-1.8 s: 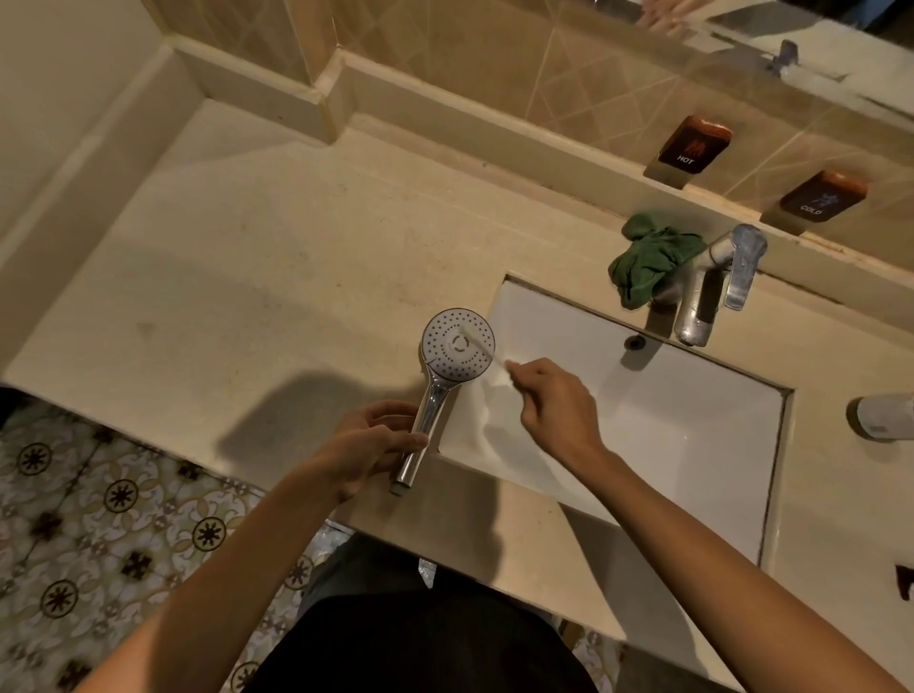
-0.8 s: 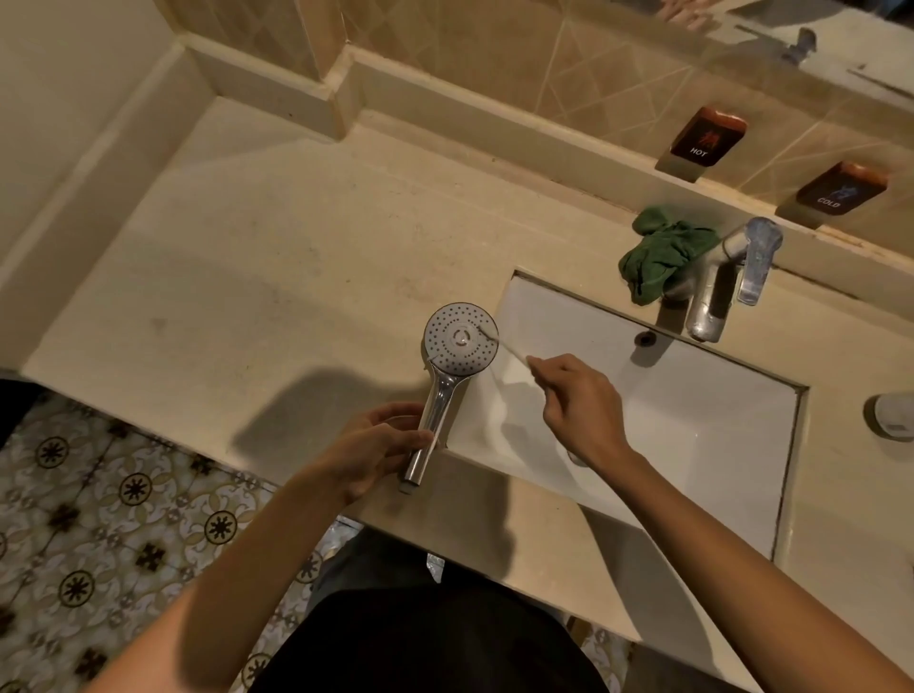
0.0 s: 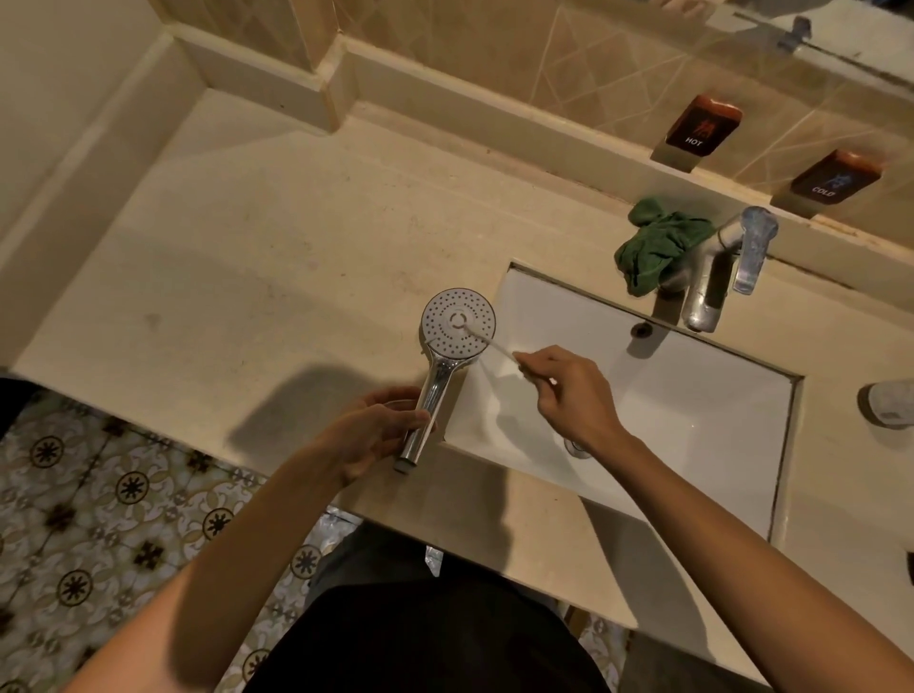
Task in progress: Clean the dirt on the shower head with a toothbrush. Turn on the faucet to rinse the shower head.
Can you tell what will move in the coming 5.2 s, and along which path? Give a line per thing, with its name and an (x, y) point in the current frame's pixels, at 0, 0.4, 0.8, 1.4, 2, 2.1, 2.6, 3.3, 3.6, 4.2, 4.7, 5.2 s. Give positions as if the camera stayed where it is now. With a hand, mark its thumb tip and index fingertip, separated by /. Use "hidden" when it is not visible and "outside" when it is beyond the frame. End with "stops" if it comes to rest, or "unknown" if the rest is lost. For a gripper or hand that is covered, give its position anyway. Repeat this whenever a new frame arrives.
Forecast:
chrome handheld shower head: (446, 361) (439, 361) (438, 363) (431, 366) (408, 360) (406, 354) (374, 333) (421, 318) (491, 335) (620, 388) (651, 387) (666, 385)
slim toothbrush: (516, 359) (521, 361) (511, 370) (507, 372) (512, 359) (498, 363) (428, 343) stops
left hand: (427, 423)/(431, 397) (423, 422)/(427, 396) (421, 422)/(424, 397) (415, 423)/(419, 400) (395, 416)/(403, 394) (393, 411)/(401, 387) (364, 388)/(375, 369) (409, 371)/(419, 359) (470, 389)/(485, 372) (614, 436)/(609, 418) (650, 432)/(648, 422) (671, 432)/(657, 426)
right hand: (537, 373)/(514, 354) (542, 376)/(520, 357) (537, 382)/(514, 364) (529, 385)/(508, 367) (518, 370)/(518, 354) (506, 369)/(505, 355) (427, 355)/(434, 347) (426, 339)/(418, 344) (474, 366)/(477, 357) (610, 422)/(601, 414) (729, 310)/(777, 263) (736, 273)/(758, 220)

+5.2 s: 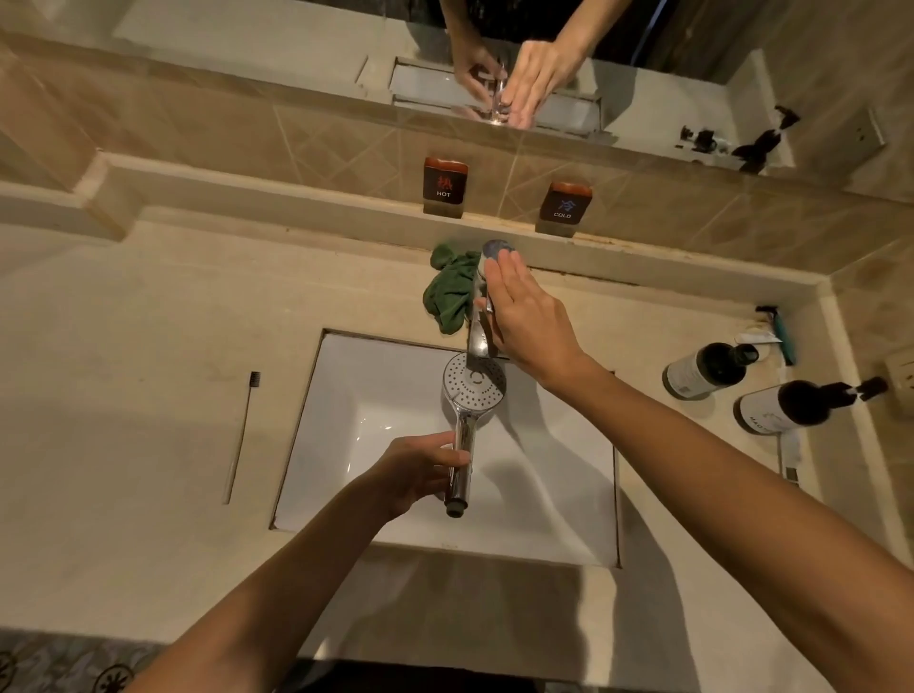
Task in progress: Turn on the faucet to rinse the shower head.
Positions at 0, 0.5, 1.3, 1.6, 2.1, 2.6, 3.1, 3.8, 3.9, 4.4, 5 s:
chrome handheld shower head: (467, 416) (469, 421) (465, 424) (463, 403) (456, 422) (455, 447) (461, 439) (462, 438) (463, 438) (463, 435) (448, 439)
left hand: (471, 462)/(474, 457) (477, 466)/(479, 453) (461, 474)/(468, 447) (468, 456)/(475, 425) (458, 474)/(467, 452) (459, 467)/(458, 474) (456, 489)/(464, 458) (461, 483)/(469, 465) (461, 482)/(468, 462) (461, 484)/(467, 458) (446, 489)/(452, 473)
right hand: (490, 302)/(494, 253) (497, 301)/(494, 250) (454, 452)/(449, 450) (461, 430)/(456, 429) (453, 451)/(450, 454) (446, 459)/(452, 461) (449, 466)/(445, 459) (518, 292)/(502, 307) (505, 281)/(494, 288) (495, 307)/(496, 302) (471, 443)/(470, 462)

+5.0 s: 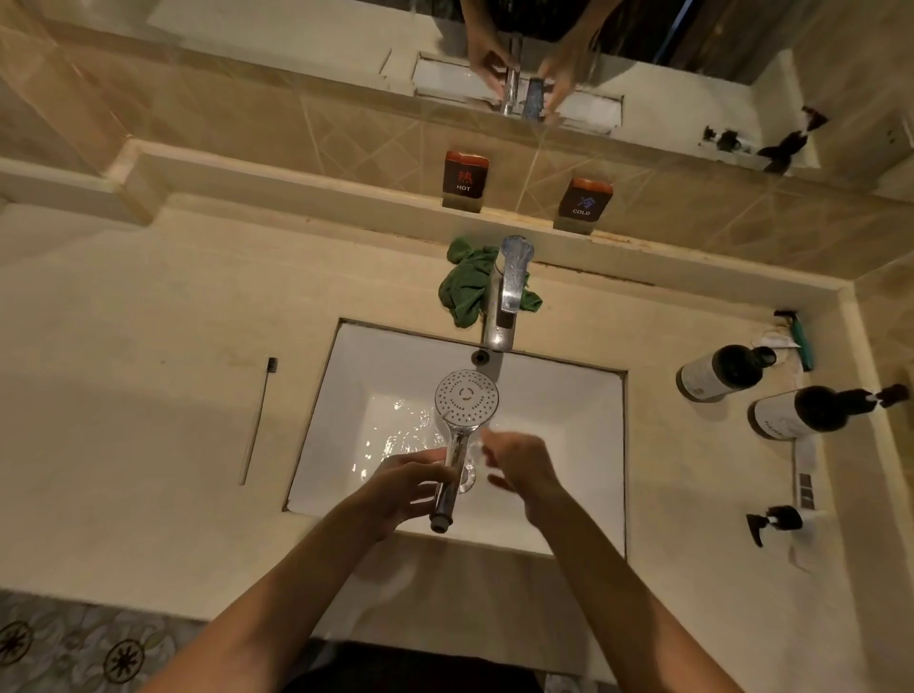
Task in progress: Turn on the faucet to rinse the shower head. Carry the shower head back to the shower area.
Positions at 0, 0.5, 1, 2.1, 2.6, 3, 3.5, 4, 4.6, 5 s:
chrome handheld shower head: (460, 430) (471, 454) (479, 463) (460, 458) (458, 454) (448, 477) (457, 482) (469, 491) (577, 614) outside
left hand: (456, 479)/(463, 464) (458, 501)/(475, 487) (472, 513)/(480, 508) (459, 508)/(470, 498) (454, 508)/(463, 483) (446, 525)/(453, 516) (448, 529)/(454, 519) (453, 527)/(459, 519) (542, 661)/(558, 625) outside
right hand: (482, 436)/(481, 454) (462, 472)/(459, 476) (467, 485)/(470, 484) (455, 468)/(455, 477) (455, 469)/(456, 480) (448, 487)/(451, 498) (452, 484)/(451, 498) (469, 509)/(462, 509) (564, 630)/(545, 608) outside

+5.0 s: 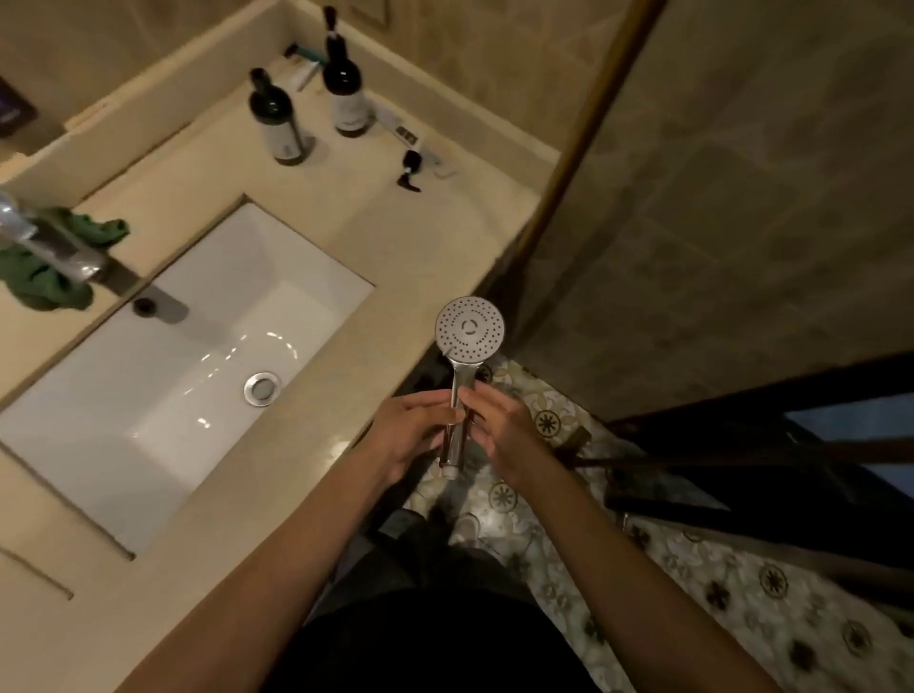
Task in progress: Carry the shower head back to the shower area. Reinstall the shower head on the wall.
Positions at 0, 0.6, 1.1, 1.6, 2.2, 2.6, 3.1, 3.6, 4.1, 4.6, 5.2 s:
chrome handheld shower head: (466, 367) (662, 473) (830, 670) outside hidden hidden hidden hidden hidden hidden hidden
left hand: (464, 418)/(461, 397) (638, 518)/(640, 494) (774, 685)/(784, 663) outside outside unknown
right hand: (462, 395)/(455, 385) (643, 494)/(634, 479) (791, 669)/(788, 652) outside outside unknown

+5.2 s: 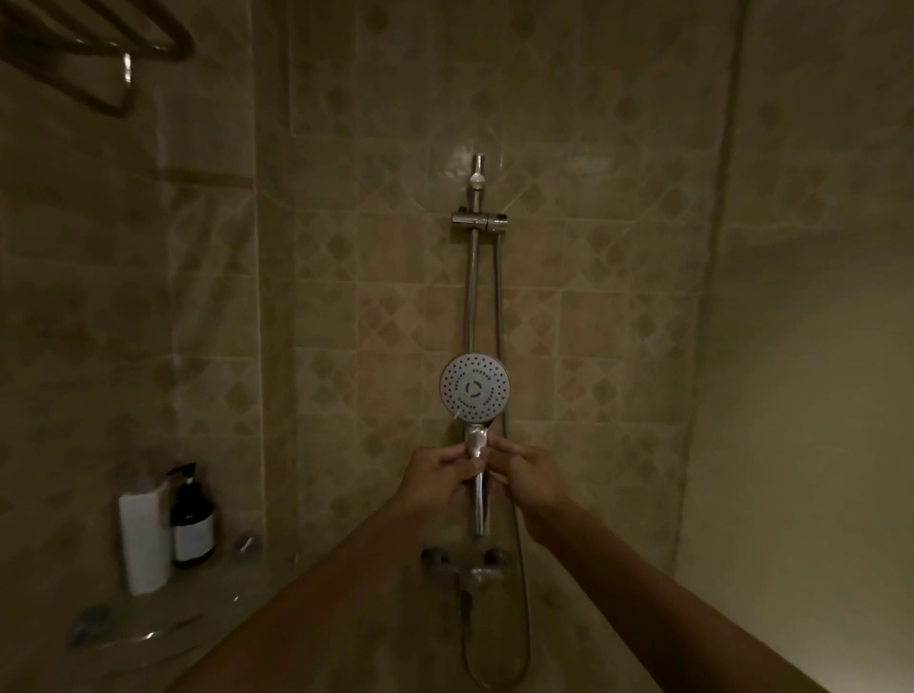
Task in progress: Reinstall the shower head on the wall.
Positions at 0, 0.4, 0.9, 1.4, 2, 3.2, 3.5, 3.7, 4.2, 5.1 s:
chrome handheld shower head: (476, 427) (471, 369) (472, 293) (468, 259) (454, 261) (455, 253) (455, 272) (448, 288) (425, 321) (440, 349)
metal shower hose: (506, 429) (506, 429) (506, 429) (506, 429) (507, 354) (529, 350) (518, 387) (512, 429) (512, 522) (516, 554)
left hand: (480, 472)/(490, 457) (472, 399)/(474, 389) (476, 316)/(475, 307) (472, 282)/(472, 271) (457, 285)/(459, 279) (461, 277)/(462, 270) (460, 295)/(461, 288) (456, 311)/(456, 303) (438, 340)/(438, 333) (454, 367)/(454, 363)
right hand: (482, 452)/(474, 443) (472, 387)/(468, 381) (479, 309)/(474, 306) (506, 244)/(511, 242) (500, 243)/(500, 245) (516, 229)/(521, 226) (513, 268)/(510, 272) (505, 318)/(493, 325) (478, 399)/(467, 412) (488, 417)/(482, 422)

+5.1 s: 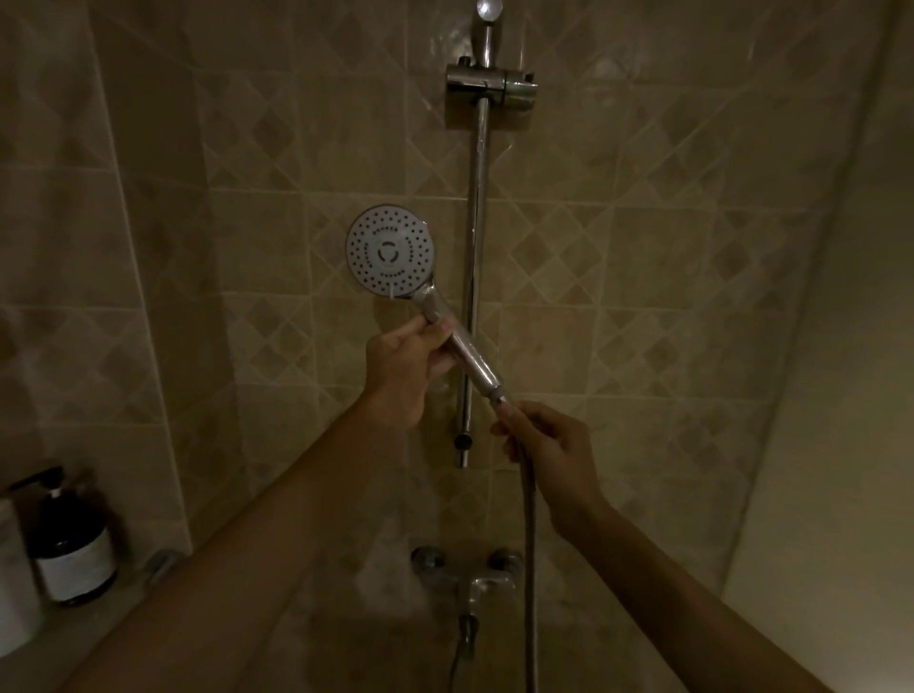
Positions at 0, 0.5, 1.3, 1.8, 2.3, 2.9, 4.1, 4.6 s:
chrome handheld shower head: (426, 296) (435, 310) (443, 321) (455, 331) (459, 340) (463, 338) (481, 353) (475, 356)
metal shower hose: (530, 557) (517, 573) (498, 580) (489, 594) (486, 599) (483, 591) (488, 602) (497, 603)
left hand: (449, 326)/(450, 318) (454, 346)/(451, 333) (458, 357)/(462, 343) (467, 368)/(472, 349) (469, 375)/(474, 357) (472, 373)/(475, 352) (487, 388)/(488, 367) (482, 391)/(486, 375)
right hand: (504, 409)/(494, 416) (486, 431)/(484, 441) (482, 446)/(467, 457) (488, 454)/(468, 468) (484, 466)/(463, 477) (480, 464)/(468, 470) (495, 480)/(475, 484) (490, 479)/(483, 479)

